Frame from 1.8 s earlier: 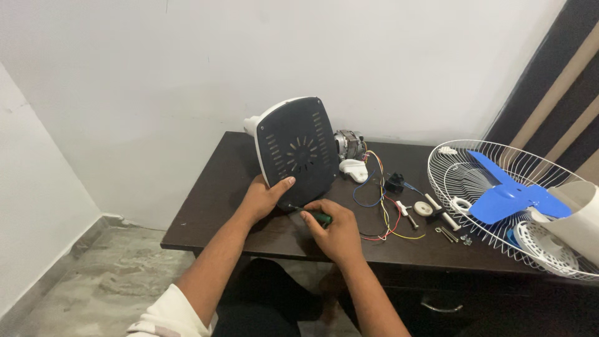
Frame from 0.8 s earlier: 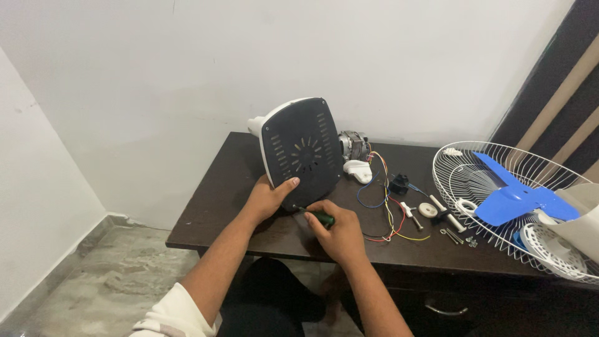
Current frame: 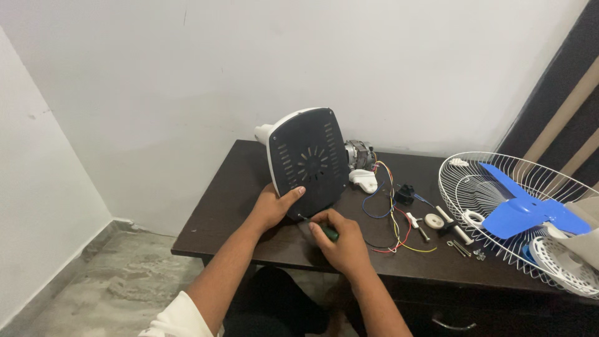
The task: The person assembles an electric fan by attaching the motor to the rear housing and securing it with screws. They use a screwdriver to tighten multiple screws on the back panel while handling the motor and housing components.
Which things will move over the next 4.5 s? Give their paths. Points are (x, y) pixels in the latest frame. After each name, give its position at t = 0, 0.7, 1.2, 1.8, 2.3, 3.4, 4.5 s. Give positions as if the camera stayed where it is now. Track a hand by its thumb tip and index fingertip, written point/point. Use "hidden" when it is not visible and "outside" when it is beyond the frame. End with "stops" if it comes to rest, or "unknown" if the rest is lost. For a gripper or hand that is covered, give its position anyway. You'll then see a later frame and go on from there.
green-handled screwdriver: (325, 230) (345, 228) (311, 214) (310, 219) (308, 219) (308, 219) (304, 224)
right hand: (312, 226)/(315, 221) (329, 208)/(335, 214) (296, 216)/(305, 214) (298, 217)/(305, 215) (298, 217)/(305, 213) (298, 215)/(307, 215) (299, 220)/(307, 218)

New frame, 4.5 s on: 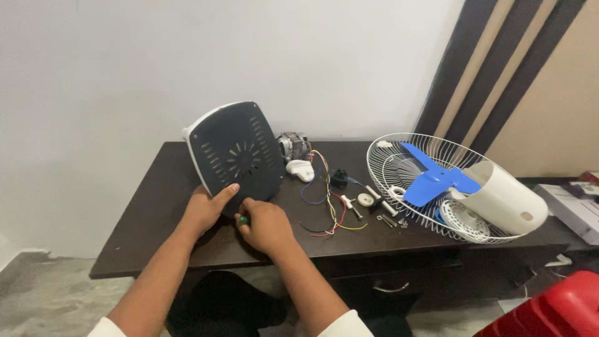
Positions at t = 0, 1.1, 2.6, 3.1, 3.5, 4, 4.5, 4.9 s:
green-handled screwdriver: (243, 220) (258, 224) (413, 229) (420, 231) (395, 248) (314, 200) stops
small silver screw: (281, 177) (281, 177) (281, 177) (281, 177) (281, 177) (281, 177) (288, 187) (287, 186)
right hand: (238, 217)/(246, 214) (257, 227)/(256, 218) (404, 226)/(407, 222) (408, 222)/(426, 204) (389, 224)/(389, 202) (304, 197)/(308, 189) (306, 190)/(306, 195) (304, 191)/(304, 196)

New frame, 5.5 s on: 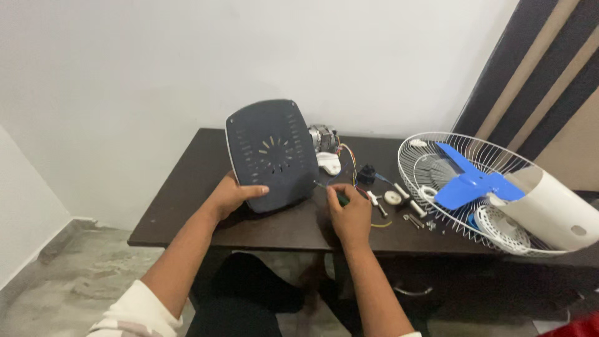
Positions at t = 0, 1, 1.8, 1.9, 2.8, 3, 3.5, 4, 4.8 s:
green-handled screwdriver: (338, 196) (325, 206) (335, 200) (333, 198) (340, 199) (333, 199) (330, 197) (330, 200) (335, 206)
right hand: (329, 187)/(331, 190) (321, 208)/(316, 201) (323, 198)/(327, 196) (322, 199)/(331, 197) (326, 192)/(333, 197) (317, 197)/(326, 190) (321, 193)/(328, 193) (319, 194)/(329, 191) (327, 199)/(330, 196)

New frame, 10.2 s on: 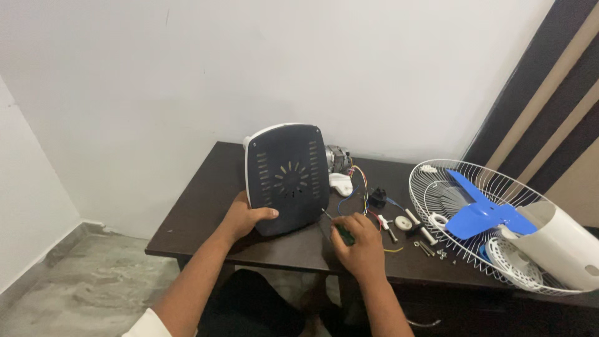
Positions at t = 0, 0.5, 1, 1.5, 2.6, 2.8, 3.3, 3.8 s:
green-handled screwdriver: (342, 231) (341, 229) (341, 228) (336, 222) (339, 216) (342, 217) (342, 224) (342, 224)
small silver screw: (323, 210) (322, 207) (323, 206) (323, 207) (329, 207) (357, 217) (432, 245) (446, 254)
left hand: (274, 213)/(273, 193) (274, 212)/(273, 194) (274, 212)/(273, 194) (274, 213)/(273, 193) (277, 211)/(274, 192) (275, 214)/(273, 197) (275, 216)/(264, 193) (271, 216)/(259, 193)
right hand: (334, 228)/(336, 222) (332, 225)/(336, 221) (330, 223)/(331, 215) (327, 225)/(335, 216) (330, 210)/(338, 208) (338, 205)/(340, 195) (436, 249)/(441, 251) (447, 259)/(451, 257)

